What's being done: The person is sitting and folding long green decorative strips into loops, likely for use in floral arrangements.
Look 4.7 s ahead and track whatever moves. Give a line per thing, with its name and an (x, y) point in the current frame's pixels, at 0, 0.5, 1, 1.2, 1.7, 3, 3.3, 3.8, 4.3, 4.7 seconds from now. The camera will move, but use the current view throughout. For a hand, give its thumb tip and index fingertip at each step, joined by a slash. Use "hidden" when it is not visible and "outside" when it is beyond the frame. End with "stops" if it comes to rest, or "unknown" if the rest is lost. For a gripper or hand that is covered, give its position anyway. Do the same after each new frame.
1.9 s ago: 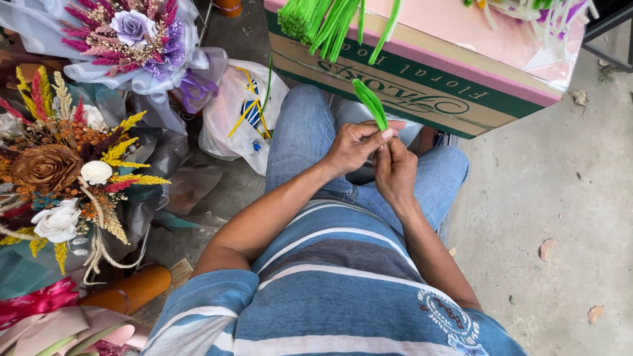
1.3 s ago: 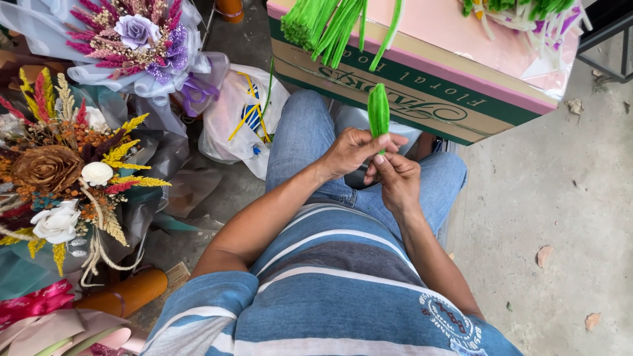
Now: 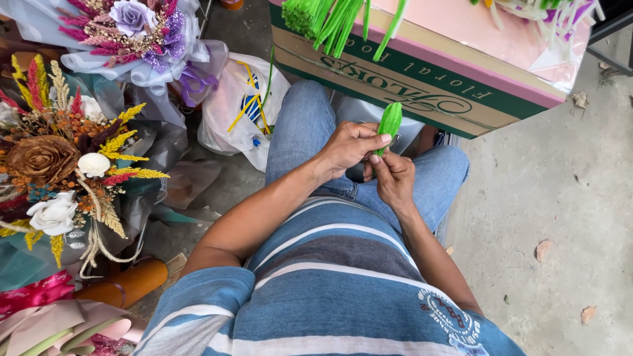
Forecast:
green pipe-cleaner leaf: (390, 126) (398, 126) (382, 125) (395, 121) (391, 121) (377, 121) (379, 136) (385, 134) (392, 132) (395, 139)
left hand: (393, 136)/(386, 154) (399, 131)/(385, 156) (386, 78)/(395, 94) (378, 90)/(391, 108) (392, 138)/(406, 147) (393, 103)/(390, 104) (390, 124)/(396, 105) (387, 144)/(377, 145) (378, 138)/(383, 138) (377, 141)/(380, 145)
right hand: (368, 155)/(364, 167) (372, 154)/(364, 168) (376, 161)/(366, 166) (390, 157)/(378, 162) (392, 158)/(380, 167) (378, 151)/(370, 166) (383, 149)/(379, 166) (387, 149)/(388, 163) (402, 138)/(401, 137) (393, 140)/(396, 130)

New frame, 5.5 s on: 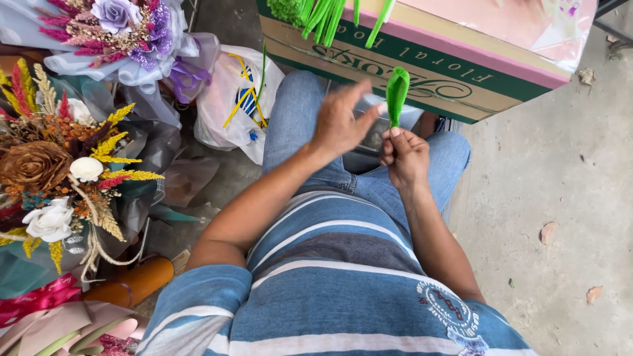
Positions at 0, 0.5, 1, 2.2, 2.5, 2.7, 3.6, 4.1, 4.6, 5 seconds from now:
green pipe-cleaner leaf: (397, 94) (380, 89) (381, 106) (380, 142) (387, 137) (388, 130) (399, 139) (378, 135) (374, 143) (371, 150)
left hand: (387, 110)/(378, 91) (382, 94)/(392, 115) (371, 50)/(384, 62) (374, 142)/(370, 143) (374, 140)/(370, 144) (375, 138)/(377, 138) (378, 141)/(383, 140) (368, 138)/(371, 139) (369, 136)/(366, 145) (365, 147)/(359, 154)
right hand: (393, 128)/(384, 136) (377, 139)/(368, 144) (378, 141)/(367, 148) (384, 148)/(380, 152) (384, 139)/(383, 137) (394, 132)/(392, 131) (390, 135)/(390, 131) (381, 129)/(379, 133) (375, 135)/(375, 139) (372, 154)/(375, 148)

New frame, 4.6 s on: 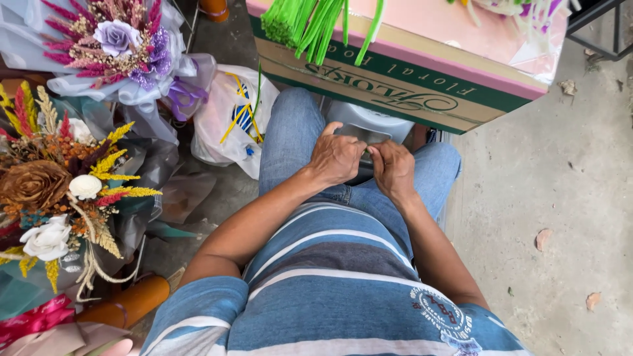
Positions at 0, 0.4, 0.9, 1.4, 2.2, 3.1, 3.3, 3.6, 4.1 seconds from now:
green pipe-cleaner leaf: (367, 155) (364, 161) (374, 136) (385, 110) (395, 125) (406, 148) (401, 125) (384, 133) (373, 134)
left hand: (362, 148)/(359, 156) (358, 158)/(353, 166) (362, 160)/(360, 166) (385, 147)/(380, 137) (375, 141)/(382, 145) (381, 174)/(389, 176) (378, 165)/(387, 160) (372, 140)/(373, 141) (379, 113)/(382, 136)
right hand: (368, 146)/(368, 151) (366, 165)/(368, 160) (371, 162)/(368, 169) (389, 144)/(390, 140) (393, 152)/(389, 140) (412, 131)/(395, 147) (380, 153)/(375, 143) (371, 160)/(367, 164) (372, 153)/(363, 159)

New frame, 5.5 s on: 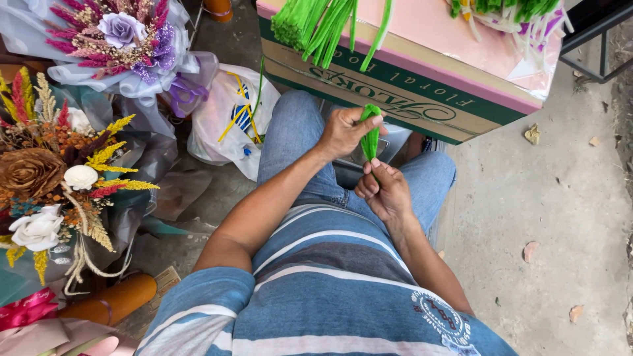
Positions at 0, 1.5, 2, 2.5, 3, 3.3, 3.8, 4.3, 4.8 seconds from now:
green pipe-cleaner leaf: (370, 133) (367, 145) (371, 132) (379, 125) (386, 134) (388, 128) (384, 132) (378, 125) (391, 126)
left hand: (383, 115)/(385, 122) (367, 139)/(371, 131) (367, 106)/(367, 99) (381, 138)/(382, 152) (390, 152)/(384, 164) (390, 151)/(384, 154) (396, 145)/(384, 152) (393, 158)/(392, 163) (399, 163)/(401, 164)
right hand: (375, 160)/(365, 170) (361, 149)/(367, 140) (371, 161)/(362, 166) (364, 156)/(364, 171) (366, 165)/(366, 174) (369, 161)/(371, 174) (360, 164)/(357, 176) (370, 163)/(368, 175) (372, 162)/(369, 177)

